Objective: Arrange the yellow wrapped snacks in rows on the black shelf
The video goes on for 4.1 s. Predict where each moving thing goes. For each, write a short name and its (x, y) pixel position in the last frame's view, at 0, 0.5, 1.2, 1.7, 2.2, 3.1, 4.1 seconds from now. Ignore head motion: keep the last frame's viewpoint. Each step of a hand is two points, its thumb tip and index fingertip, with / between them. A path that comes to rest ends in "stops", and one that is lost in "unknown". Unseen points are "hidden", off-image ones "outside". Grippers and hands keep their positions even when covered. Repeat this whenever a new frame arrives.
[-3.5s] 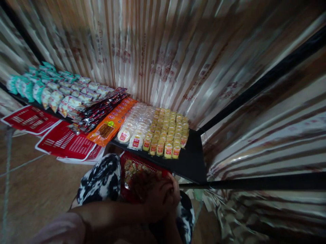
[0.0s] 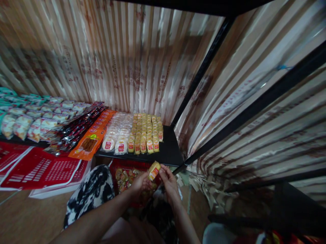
yellow wrapped snack with red label: (154, 171) (155, 173) (166, 159) (166, 143) (162, 140) stops
left hand: (150, 170)/(153, 178) (153, 166)/(151, 171) (162, 155)/(161, 152) (164, 155)/(165, 152) (161, 153)/(164, 153) (150, 176)/(155, 175) (146, 188)/(145, 191)
right hand: (160, 170)/(161, 166) (162, 174)/(162, 172) (165, 164)/(167, 159) (164, 144)/(167, 143) (162, 142)/(165, 140) (166, 152)/(166, 150) (149, 178)/(146, 175)

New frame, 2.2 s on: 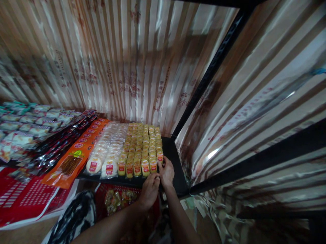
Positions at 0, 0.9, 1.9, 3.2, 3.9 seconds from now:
yellow wrapped snack with red label: hidden hidden hidden (136, 206) (144, 212)
left hand: (158, 179)/(162, 177) (143, 210)/(149, 208) (138, 223)/(137, 228) (131, 200)/(131, 191) (142, 198)/(140, 196)
right hand: (159, 160)/(163, 157) (164, 177)/(164, 173) (143, 207)/(140, 201) (140, 219)/(141, 203) (151, 213)/(147, 207)

